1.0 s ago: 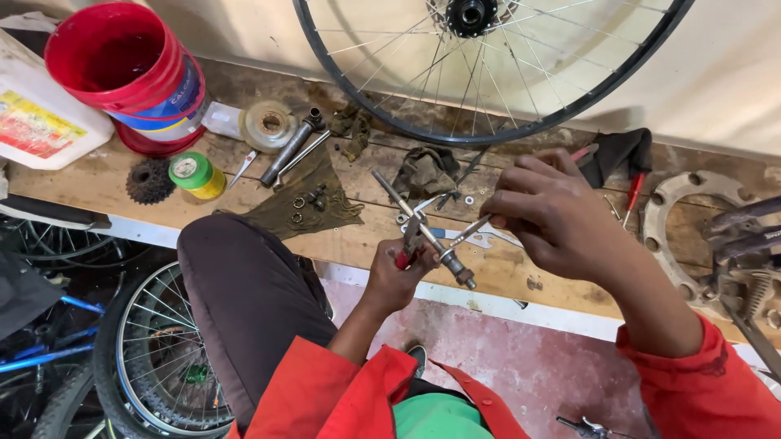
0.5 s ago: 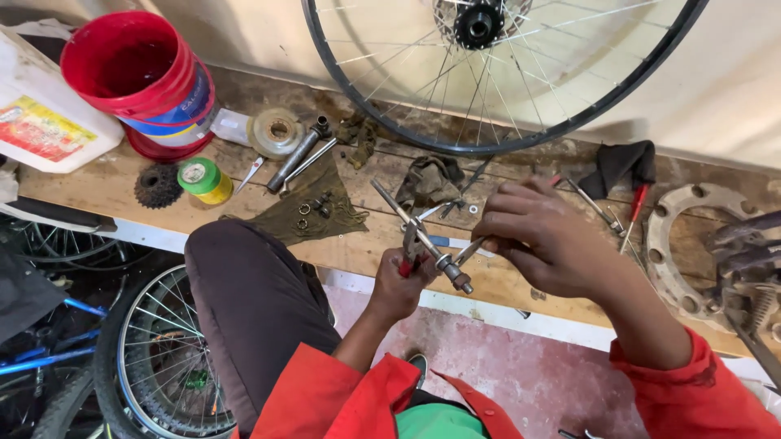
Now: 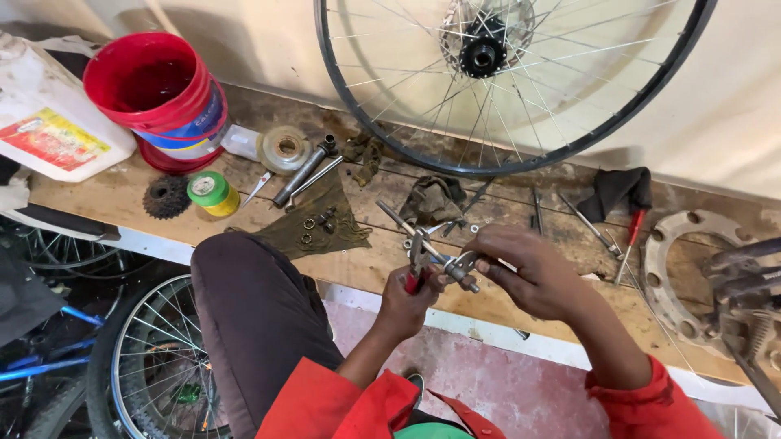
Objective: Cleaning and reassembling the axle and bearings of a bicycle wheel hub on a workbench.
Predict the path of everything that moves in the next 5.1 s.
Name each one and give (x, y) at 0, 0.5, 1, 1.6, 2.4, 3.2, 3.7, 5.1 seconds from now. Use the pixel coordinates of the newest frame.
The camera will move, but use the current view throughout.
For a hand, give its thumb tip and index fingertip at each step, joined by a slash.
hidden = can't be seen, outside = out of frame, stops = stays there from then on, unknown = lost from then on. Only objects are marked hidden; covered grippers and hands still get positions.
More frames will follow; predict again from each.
steel hub axle with cone and nuts: (428, 248) (430, 244) (421, 226) (448, 238) (451, 251) (422, 221) (451, 240) (449, 245)
red-handled pliers: (414, 268) (419, 269) (414, 254) (433, 266) (439, 279) (414, 251) (435, 267) (433, 274)
flat cone spanner with reddish handle: (486, 256) (461, 296) (472, 315) (556, 217) (517, 241) (535, 274) (560, 218) (479, 269)
left hand: (444, 271)/(443, 284) (437, 276)/(434, 290) (430, 286)/(420, 285) (450, 302)/(445, 298) (456, 305)/(437, 306) (436, 284)/(425, 281) (449, 301)/(442, 298) (446, 303)/(433, 304)
right hand: (473, 258)/(463, 264) (468, 274)/(463, 295) (472, 278)/(458, 301) (516, 243)/(520, 240) (502, 258)/(504, 269) (530, 255)/(516, 270) (525, 242)/(523, 241) (478, 267)/(475, 288)

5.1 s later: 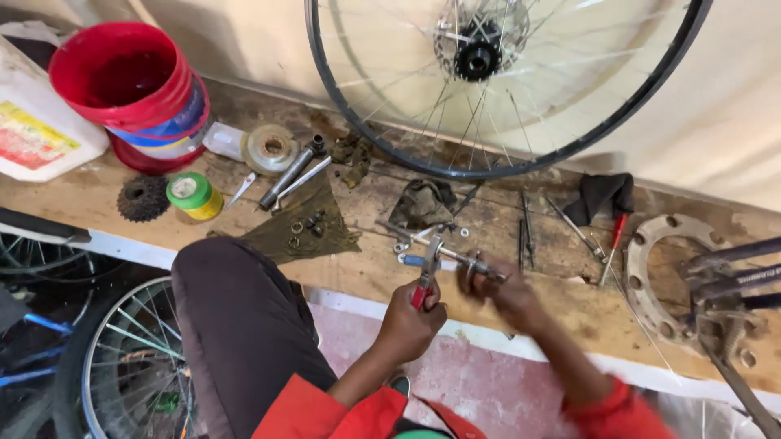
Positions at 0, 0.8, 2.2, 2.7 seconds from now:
flat cone spanner with reddish handle: (473, 276) (515, 262) (524, 224) (523, 235)
left hand: (438, 308)/(425, 309) (438, 308)/(421, 307) (443, 316)/(425, 310) (442, 323)/(424, 313)
right hand: (472, 274)/(469, 295) (500, 266)/(497, 271) (498, 259)/(508, 258) (493, 262)/(502, 264)

